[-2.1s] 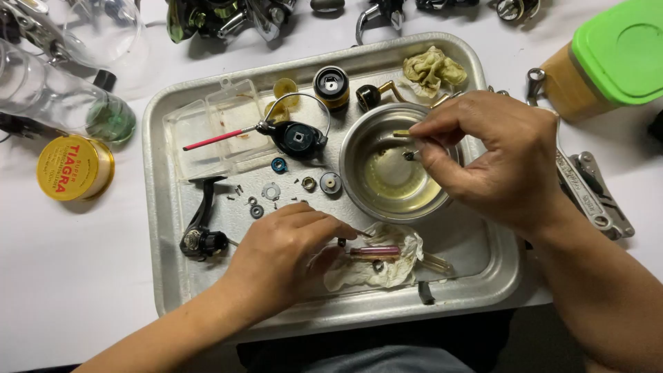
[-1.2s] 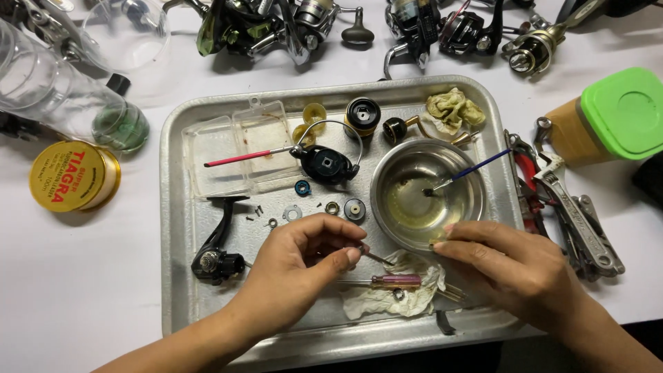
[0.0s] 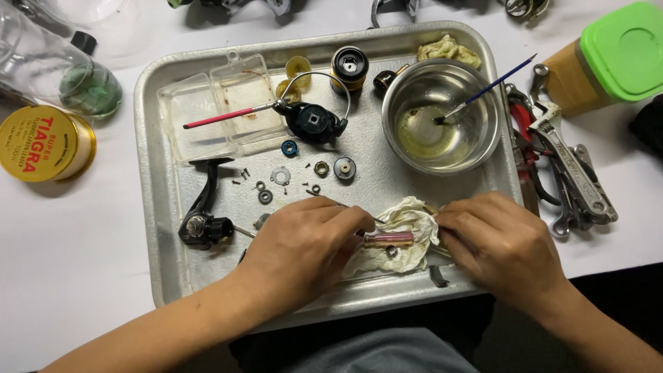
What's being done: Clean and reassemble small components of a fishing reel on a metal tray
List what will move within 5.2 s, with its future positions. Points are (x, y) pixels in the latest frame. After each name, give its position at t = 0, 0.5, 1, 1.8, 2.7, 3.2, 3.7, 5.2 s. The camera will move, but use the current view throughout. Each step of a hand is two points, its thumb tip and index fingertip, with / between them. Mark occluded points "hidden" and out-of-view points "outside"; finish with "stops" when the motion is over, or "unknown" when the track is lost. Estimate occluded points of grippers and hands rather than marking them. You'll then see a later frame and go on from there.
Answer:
crumpled white tissue: (402, 238) (407, 244) (453, 250) (364, 265) (387, 269) (340, 343) (541, 144) (285, 217)
brass pinion gear shaft: (430, 210) hidden hidden hidden hidden hidden (420, 279) hidden
left hand: (358, 242)/(367, 230) (360, 241)/(361, 236) (307, 182)/(366, 166) (357, 230)/(397, 220) (401, 311)/(409, 302) (403, 304)/(411, 292) (400, 235)/(433, 131) (291, 204)/(320, 195)
right hand: (438, 227)/(438, 218) (430, 246)/(439, 247) (499, 265)/(522, 251) (364, 285)/(374, 225) (392, 278)/(359, 252) (359, 367)/(305, 268) (534, 156)/(494, 118) (430, 227)/(424, 213)

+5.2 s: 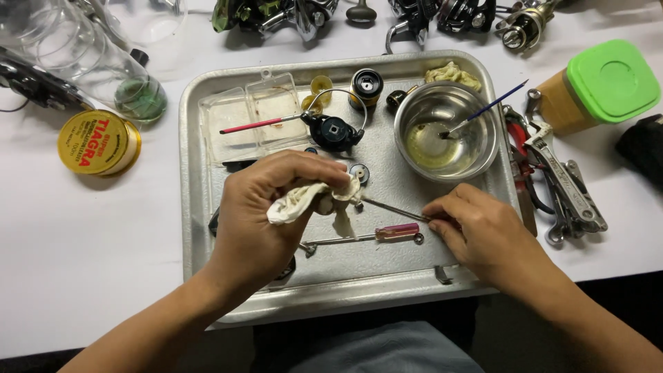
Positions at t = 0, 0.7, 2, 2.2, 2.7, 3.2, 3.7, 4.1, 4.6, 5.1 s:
crumpled white tissue: (313, 201) (393, 236) (347, 223) (352, 228) (358, 221) (365, 215) (367, 196) (357, 170) (367, 179) (355, 165)
brass pinion gear shaft: hidden hidden hidden hidden (431, 202) hidden hidden hidden hidden (401, 155)
left hand: (318, 190)/(344, 182) (404, 227)/(395, 226) (361, 220)/(339, 208) (364, 221)/(342, 218) (358, 203)/(361, 202) (371, 206)/(369, 197) (377, 206)/(380, 192) (367, 172)/(356, 159) (378, 188)/(368, 176) (348, 160)/(337, 160)
right hand: (433, 227)/(428, 214) (404, 240)/(423, 236) (504, 301)/(490, 324) (529, 299)/(493, 319) (427, 232)/(415, 224) (463, 251)/(457, 243) (387, 195)/(391, 177) (387, 184)/(386, 159) (387, 184)/(387, 173) (404, 184)/(403, 170)

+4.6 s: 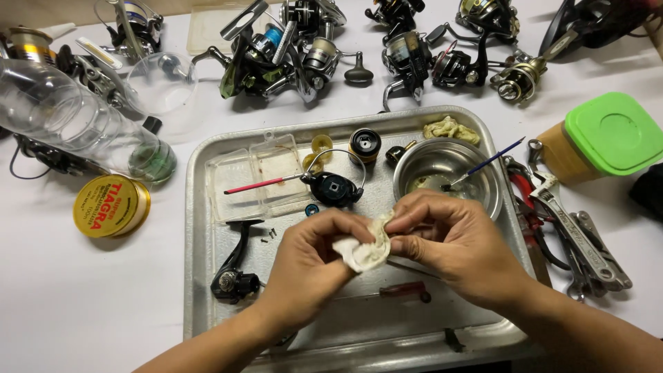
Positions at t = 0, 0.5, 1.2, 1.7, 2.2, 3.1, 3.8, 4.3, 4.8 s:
crumpled white tissue: (366, 247) (354, 230) (399, 273) (407, 271) (399, 255) (405, 283) (417, 283) (401, 287) (363, 317)
brass pinion gear shaft: hidden (396, 242) (392, 248) (377, 225) (392, 242) (385, 260) (387, 260) (353, 219) (360, 225)
left hand: (377, 255)/(366, 244) (346, 226)/(336, 224) (390, 260)/(388, 251) (365, 232)/(380, 243) (386, 257)/(379, 253) (394, 265)/(386, 255) (390, 266)/(384, 259) (361, 232)/(356, 208) (358, 229)/(356, 211)
right hand: (387, 249)/(387, 237) (404, 249)/(403, 234) (400, 252)/(398, 239) (409, 255)/(400, 243) (397, 260)/(388, 250) (396, 261)/(388, 256) (404, 261)/(403, 252) (398, 270)/(392, 272) (397, 270)/(384, 269)

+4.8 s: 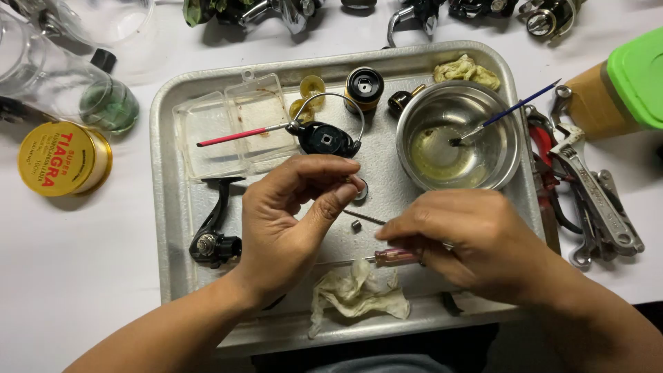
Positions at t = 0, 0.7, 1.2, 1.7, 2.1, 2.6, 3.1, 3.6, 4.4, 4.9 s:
crumpled white tissue: (355, 295) (355, 295) (355, 295) (355, 295) (355, 295) (373, 295) (363, 236) (389, 235) (360, 226) (368, 223)
brass pinion gear shaft: (357, 187) (368, 198) (365, 191) (369, 187) (371, 219) hidden hidden hidden hidden hidden
small steel ball bearing: hidden (422, 259) hidden hidden hidden hidden (419, 279) (399, 269) stops
left hand: (354, 191)/(353, 170) (369, 208)/(353, 196) (366, 202)/(348, 199) (365, 199)/(358, 174) (365, 221)/(368, 220) (358, 283)/(330, 266) (358, 232)/(335, 246) (391, 257)/(380, 253) (385, 258)/(380, 243) (383, 258)/(386, 245)
right hand: (399, 239)/(384, 238) (418, 266)/(434, 257) (433, 256)/(419, 240) (514, 357)/(476, 354) (441, 242)/(450, 236) (437, 249)/(444, 242) (420, 288)/(428, 269) (403, 274)/(408, 260) (384, 277)/(395, 252) (388, 277)/(401, 258)

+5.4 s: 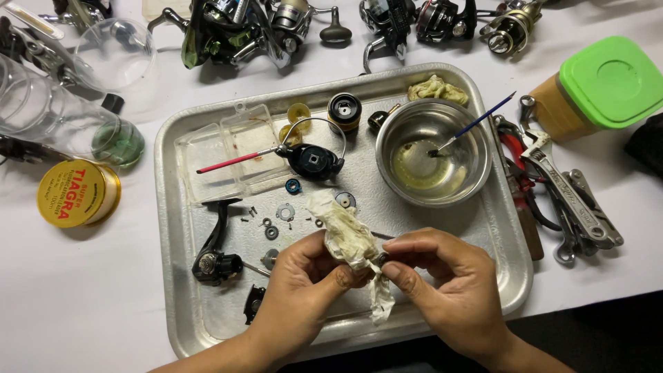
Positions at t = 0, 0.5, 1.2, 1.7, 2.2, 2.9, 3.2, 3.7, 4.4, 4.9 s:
crumpled white tissue: (349, 239) (348, 239) (366, 260) (369, 276) (373, 275) (375, 299) stops
brass pinion gear shaft: hidden hidden hidden hidden (315, 257) hidden hidden hidden (327, 265) (356, 227)
small steel ball bearing: (381, 258) (391, 260) (379, 271) (382, 278) (378, 284) (407, 280) (389, 274) (372, 245) (413, 225) (397, 220)
left hand: (363, 266)/(368, 248) (359, 263)/(365, 246) (369, 268)/(367, 275) (367, 268)/(369, 286) (372, 271)/(375, 290) (373, 302)/(374, 283) (393, 281)/(391, 277) (375, 248)/(368, 257) (303, 256)/(302, 267) (344, 233)/(349, 228)
right hand: (386, 269)/(386, 251) (395, 265)/(389, 254) (378, 286)/(387, 267) (383, 293)/(387, 272) (376, 294)/(383, 272) (399, 292)/(412, 269) (392, 283)/(391, 266) (375, 256)/(380, 240) (404, 232)/(413, 218) (395, 229)/(393, 213)

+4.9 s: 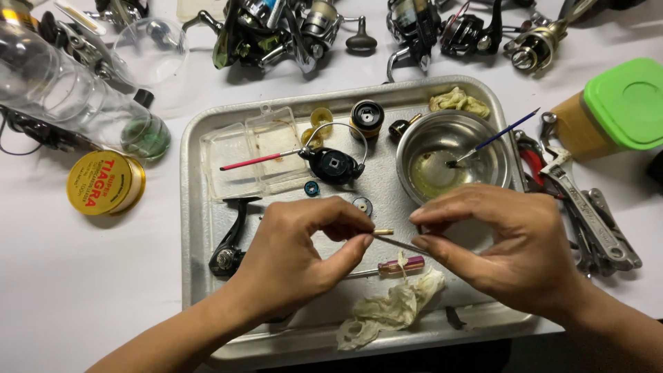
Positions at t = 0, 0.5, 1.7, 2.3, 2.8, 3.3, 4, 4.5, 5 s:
brass pinion gear shaft: (380, 232) (378, 198) (382, 215) (382, 229) (369, 215) (367, 224) (368, 227) (368, 229) (370, 233)
small steel ball bearing: (420, 228) (401, 201) (399, 221) (386, 232) hidden hidden (381, 228) (381, 232) (383, 235)
left hand: (366, 238)/(371, 233) (369, 207)/(368, 200) (379, 225)/(370, 222) (389, 244)/(378, 234) (386, 229)/(364, 211) (386, 234)/(382, 207) (384, 239)/(377, 224) (385, 242)/(375, 227) (388, 246)/(379, 229)
right hand: (417, 237)/(417, 221) (398, 211)/(402, 196) (391, 233)/(402, 221) (384, 247)/(386, 227) (392, 227)/(391, 213) (391, 228)/(388, 226) (390, 227)/(392, 235) (390, 230)/(393, 239) (398, 223)/(403, 250)

